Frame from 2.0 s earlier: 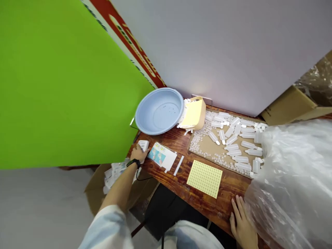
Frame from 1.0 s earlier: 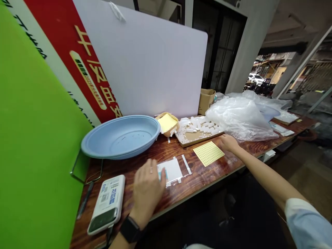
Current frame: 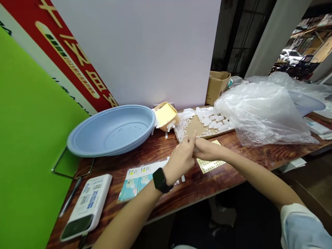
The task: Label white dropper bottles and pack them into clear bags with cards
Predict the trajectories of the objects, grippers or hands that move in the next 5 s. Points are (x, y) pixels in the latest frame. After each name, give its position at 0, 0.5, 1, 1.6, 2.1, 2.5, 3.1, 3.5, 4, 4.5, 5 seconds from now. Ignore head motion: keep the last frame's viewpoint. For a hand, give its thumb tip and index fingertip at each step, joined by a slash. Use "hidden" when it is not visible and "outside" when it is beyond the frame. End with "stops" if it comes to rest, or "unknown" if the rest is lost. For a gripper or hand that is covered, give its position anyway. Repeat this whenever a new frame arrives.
white dropper bottle: hidden (189, 154) (197, 150) (197, 152) (197, 152) (196, 152) (194, 152) (193, 151) (193, 150) (192, 152) (192, 159)
white dropper bottle: hidden (209, 142) (203, 150) (200, 151) (200, 152) (200, 151) (199, 147) (198, 147) (198, 151) (198, 145) (194, 150)
clear bag with teal and white card: (144, 180) (144, 180) (144, 180) (144, 180) (144, 180) (144, 180) (144, 180) (144, 180) (144, 180) (144, 180) (162, 210)
left hand: (188, 155)/(195, 132) (198, 160)/(194, 150) (207, 158)/(205, 152) (207, 155)/(202, 151) (207, 153)/(203, 150) (205, 151)/(203, 150) (194, 142)/(197, 148) (191, 141)/(197, 146) (194, 144)/(199, 146) (201, 149)/(198, 140) (180, 220)/(175, 204)
right hand: (191, 154)/(185, 152) (206, 147)/(203, 140) (207, 152)/(203, 144) (208, 169)/(206, 172) (207, 170)/(207, 173) (210, 167)/(211, 170) (199, 158)/(199, 160) (198, 156)/(197, 156) (200, 148)/(198, 149) (203, 148)/(198, 142) (197, 149)/(192, 147)

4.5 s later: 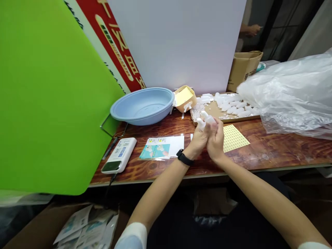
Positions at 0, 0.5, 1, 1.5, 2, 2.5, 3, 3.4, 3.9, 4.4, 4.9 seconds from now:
white dropper bottle: (202, 125) (202, 135) (193, 160) (204, 155) hidden hidden hidden hidden hidden (193, 158) (192, 153)
white dropper bottle: (209, 120) (205, 126) (191, 151) (200, 145) hidden hidden hidden hidden hidden (201, 156) (199, 151)
clear bag with teal and white card: (163, 147) (170, 175) (169, 161) (180, 156) (178, 154) (183, 149) (178, 143) (186, 146) (197, 160) (196, 154) (193, 149)
left hand: (211, 121)/(210, 116) (183, 186)/(181, 172) (181, 167)/(180, 152) (197, 162)/(196, 145) (204, 158)/(204, 140) (189, 152)/(201, 141) (183, 143)/(186, 129) (202, 149)/(206, 136) (195, 148)/(191, 131) (188, 131)/(187, 135) (195, 151)/(193, 141)
right hand: (213, 121)/(210, 118) (208, 124)/(204, 124) (191, 146)/(192, 154) (199, 139)/(204, 149) (199, 136)/(196, 141) (202, 131)/(198, 130) (196, 150)/(188, 138) (193, 159)/(198, 161) (204, 157)/(199, 158) (206, 137)/(205, 140) (202, 148)/(199, 150)

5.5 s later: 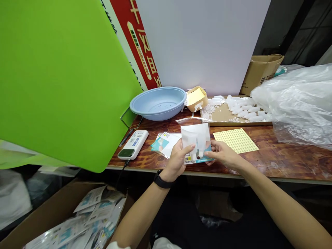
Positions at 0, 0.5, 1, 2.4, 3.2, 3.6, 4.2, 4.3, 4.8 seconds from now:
white dropper bottle: (192, 147) (198, 156) (197, 157) (192, 168) (186, 160) (199, 155) hidden hidden hidden
white dropper bottle: (201, 145) (206, 156) (205, 158) (201, 169) (195, 161) (207, 156) hidden hidden hidden
clear bag with teal and white card: (196, 144) (202, 153) (200, 153) (197, 164) (192, 154) (201, 150) (202, 144) stops
clear bag with teal and white card: (167, 145) (167, 145) (167, 145) (167, 145) (167, 145) (167, 145) (167, 145) (167, 145) (175, 142)
left hand: (197, 144)/(195, 135) (201, 145)/(200, 143) (199, 140)/(198, 144) (190, 139)/(188, 142) (178, 134)/(181, 133) (190, 131)/(189, 136) (191, 143)/(190, 147) (191, 145)/(189, 152) (191, 146)/(184, 146)
right hand: (201, 153)/(200, 149) (207, 144)/(204, 141) (204, 145)/(202, 141) (206, 147)/(198, 142) (205, 140)/(200, 143) (216, 137)/(210, 142) (212, 145)/(213, 153) (209, 148)/(212, 156) (206, 154)/(207, 150)

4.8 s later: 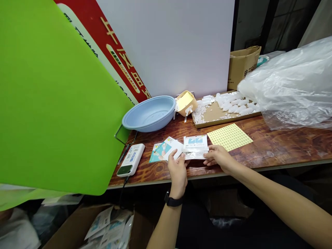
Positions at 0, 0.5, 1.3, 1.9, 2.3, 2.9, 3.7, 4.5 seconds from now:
clear bag with teal and white card: (196, 147) (197, 143) (191, 158) (197, 169) (196, 168) (201, 165) (203, 164) (207, 162)
left hand: (186, 151)/(180, 152) (182, 143)/(174, 142) (188, 146)/(190, 147) (197, 155)/(199, 155) (195, 156)/(197, 157) (199, 150)/(198, 152) (200, 148)/(199, 152) (203, 154)/(205, 154)
right hand: (201, 156)/(202, 152) (202, 158)/(197, 155) (203, 147)/(201, 141) (200, 160)/(204, 160) (196, 160)/(202, 161) (203, 152)/(204, 156) (199, 150)/(202, 153) (202, 148)/(206, 152)

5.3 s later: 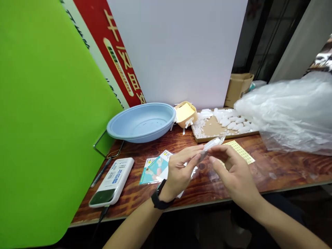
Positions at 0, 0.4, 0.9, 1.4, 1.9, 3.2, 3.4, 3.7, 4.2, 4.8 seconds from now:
clear bag with teal and white card: (210, 147) (223, 150) (231, 132) (186, 111) (150, 90) (156, 90) (155, 89) (155, 90) (156, 102) (154, 99)
left hand: (201, 155)/(207, 152) (208, 158)/(218, 158) (219, 149)/(241, 148) (185, 113)/(199, 121) (145, 93)/(155, 92) (150, 93)/(158, 91) (149, 93)/(157, 90) (150, 93)/(156, 88) (156, 98)/(163, 92) (151, 93)/(158, 94)
right hand: (210, 157)/(209, 152) (214, 165)/(209, 163) (218, 151)/(217, 155) (186, 116)/(191, 123) (150, 95)/(154, 102) (152, 94)/(146, 93) (151, 94)/(145, 91) (152, 94)/(146, 93) (159, 96)/(158, 100) (157, 96)/(158, 101)

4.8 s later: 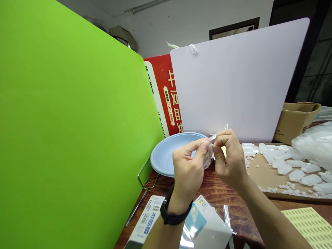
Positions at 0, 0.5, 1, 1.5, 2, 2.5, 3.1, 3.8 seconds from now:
clear bag with teal and white card: (212, 147) (210, 154) (208, 154) (208, 146) (207, 145) (208, 145) (209, 143) (205, 148)
left hand: (209, 141)/(215, 142) (206, 140)/(212, 143) (203, 139)/(206, 145) (195, 136)/(198, 140) (194, 135)/(198, 137) (195, 135)/(201, 134) (192, 134)/(198, 136) (194, 134)/(201, 136)
right hand: (214, 144)/(217, 151) (214, 145)/(216, 147) (214, 147)/(213, 148) (213, 150)/(202, 142) (211, 149)/(196, 138) (214, 146)/(208, 136) (212, 149)/(198, 138) (211, 147)/(202, 132)

